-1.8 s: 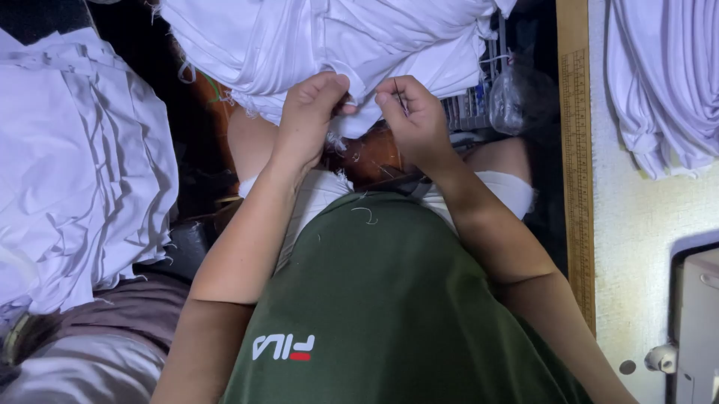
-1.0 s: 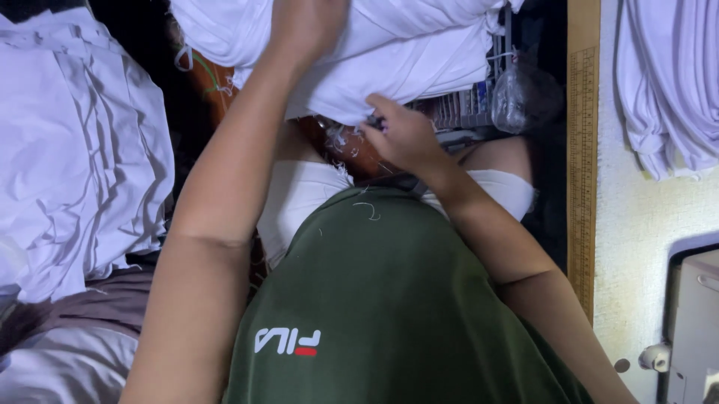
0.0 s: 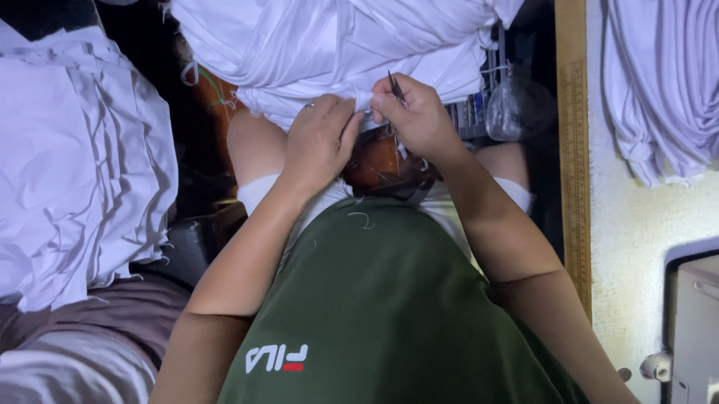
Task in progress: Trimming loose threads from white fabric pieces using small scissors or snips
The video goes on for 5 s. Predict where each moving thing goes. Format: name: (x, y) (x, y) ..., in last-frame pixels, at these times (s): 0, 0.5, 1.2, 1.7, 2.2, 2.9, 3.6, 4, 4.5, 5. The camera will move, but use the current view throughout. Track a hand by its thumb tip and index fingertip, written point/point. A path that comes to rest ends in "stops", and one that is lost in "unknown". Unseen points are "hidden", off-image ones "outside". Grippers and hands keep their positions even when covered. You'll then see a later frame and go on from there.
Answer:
small thread snips with purple handle: (397, 90) outside (405, 112) (394, 112) (386, 118) (383, 121) (386, 125) (384, 122) stops
bundle of white garments: (343, 47) (341, 32) (338, 50) (338, 56) (337, 62) stops
left hand: (357, 114)/(353, 116) (357, 110)/(344, 131) (336, 87)/(346, 97) (353, 105)/(355, 115) (340, 93)/(337, 112) (342, 95)/(339, 112) (345, 98)/(340, 118) (351, 105)/(350, 121) stops
right hand: (375, 97)/(376, 110) outside (380, 113)/(382, 112) (373, 105)/(373, 113) (383, 125)/(384, 116) (376, 129)/(380, 118) (378, 128)/(381, 119) (373, 125)/(378, 114) stops

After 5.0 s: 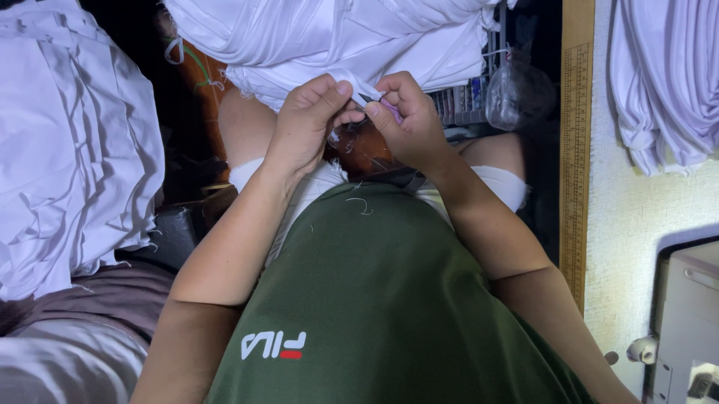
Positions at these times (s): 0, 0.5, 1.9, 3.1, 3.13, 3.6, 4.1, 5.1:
bundle of white garments: (335, 40) (334, 39) (340, 26) (337, 30) stops
left hand: (350, 84)/(349, 100) (351, 88)/(355, 103) (344, 67)/(348, 91) (347, 80)/(354, 93) (347, 81)/(355, 93) (355, 85)/(361, 97) (358, 95)/(364, 104) (353, 96)/(361, 105)
right hand: (370, 107)/(376, 96) (376, 104)/(379, 95) (386, 112)/(391, 105) (380, 99)/(384, 95) (381, 99)/(384, 94) (376, 96)/(380, 94) (378, 98)/(385, 94) (383, 101)/(390, 104)

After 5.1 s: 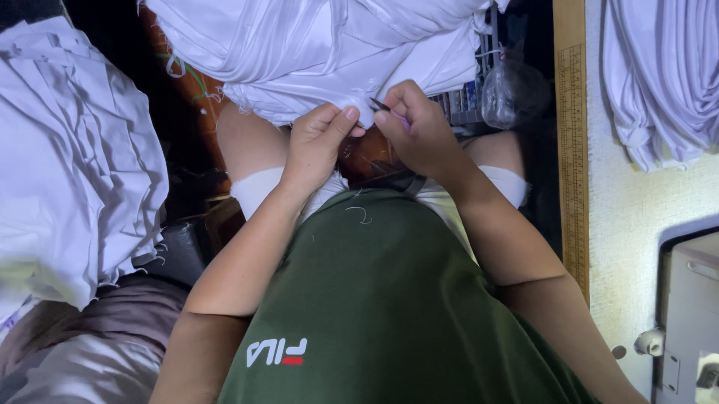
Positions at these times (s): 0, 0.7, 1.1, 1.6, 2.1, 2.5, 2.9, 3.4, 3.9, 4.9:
small thread snips with purple handle: (389, 111) (388, 119) (399, 108) (373, 133) (396, 139) (415, 117) (388, 136) (395, 105) (406, 91) (409, 138)
bundle of white garments: (328, 47) (326, 56) (326, 49) (341, 31) (354, 15) (346, 34) (339, 41) (344, 36) (329, 45) (332, 56)
right hand: (381, 113)/(387, 115) (374, 112)/(376, 118) (378, 124)/(388, 128) (363, 137)/(377, 133) (378, 139)/(373, 140) (385, 128)/(380, 123) (365, 138)/(365, 124) (378, 104)/(370, 113) (376, 89)/(367, 93) (387, 130)/(383, 130)

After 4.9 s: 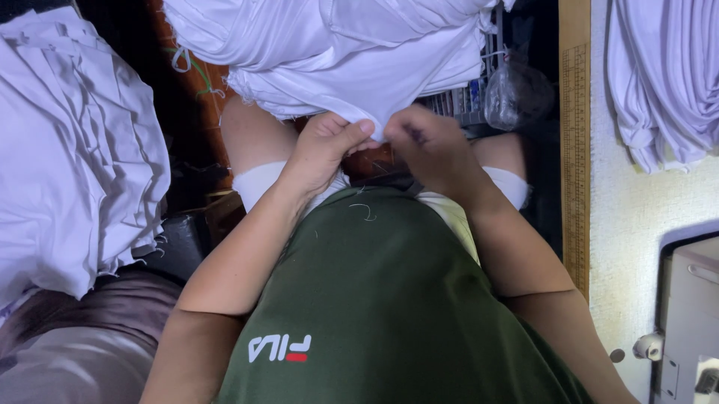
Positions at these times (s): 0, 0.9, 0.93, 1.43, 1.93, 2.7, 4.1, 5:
small thread snips with purple handle: (411, 132) (399, 132) (398, 133) (405, 136) (394, 131) (492, 132) (631, 226) (631, 226)
bundle of white garments: (337, 49) (337, 58) (337, 59) (336, 58) (335, 59) hidden outside outside
right hand: (390, 124)/(386, 123) (380, 138)/(387, 127) (380, 137)/(387, 127) (389, 138)/(395, 129) (384, 134)/(391, 127) (482, 141)/(493, 120) (339, 60)/(343, 36) (301, 17)/outside

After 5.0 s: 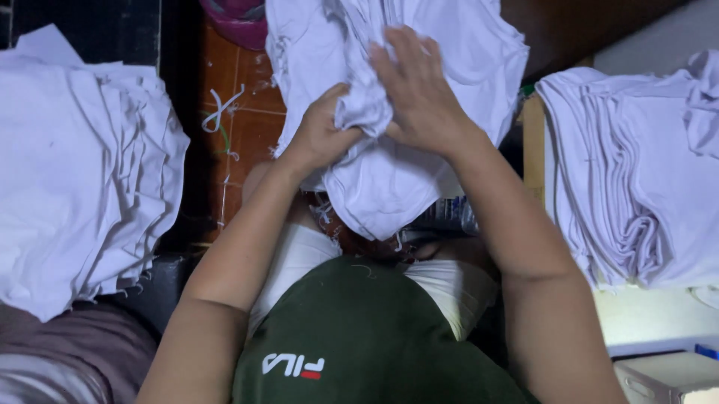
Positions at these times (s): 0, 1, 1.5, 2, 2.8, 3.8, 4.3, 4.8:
small thread snips with purple handle: (580, 314) (580, 314) (580, 314) (580, 314) (580, 314) (583, 307) (596, 324) (392, 208)
bundle of white garments: (388, 101) (441, 128) (453, 197) (438, 123) (402, 102) (376, 149) (376, 160) (373, 153)
left hand: (366, 124)/(366, 105) (428, 123)/(414, 118) unknown
right hand: (368, 129)/(372, 54) (397, 133)/(412, 116) (428, 151)/(451, 116) (419, 193)/(450, 146) (411, 146)/(416, 124) (577, 304)/(608, 299) (597, 327)/(593, 340) (385, 209)/(391, 195)

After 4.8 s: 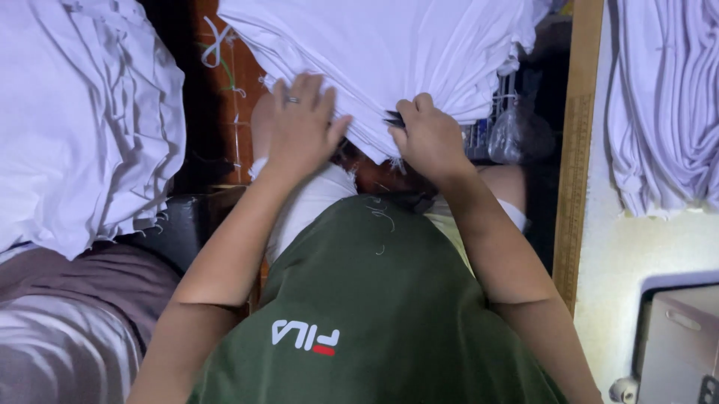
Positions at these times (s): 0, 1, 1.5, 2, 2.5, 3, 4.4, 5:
small thread snips with purple handle: (397, 120) (455, 75) (484, 69) (446, 110) (460, 102) (453, 99) (459, 99) (442, 135)
bundle of white garments: (376, 56) outside (389, 21) (389, 32) (388, 36) (386, 43) (389, 41) (393, 38)
left hand: (351, 115)/(334, 93) (424, 139)/(419, 123) (400, 88)/(406, 102) (415, 97)/(421, 106) (403, 80)/(412, 90) (401, 87)/(410, 94) (398, 85)/(408, 94) (402, 74)/(410, 87)
right hand: (394, 127)/(401, 110) (422, 90)/(421, 94) (450, 80)/(444, 75) (424, 106)/(422, 103) (445, 113)/(447, 93) (429, 106)/(440, 93) (430, 110)/(443, 93) (427, 151)/(429, 139)

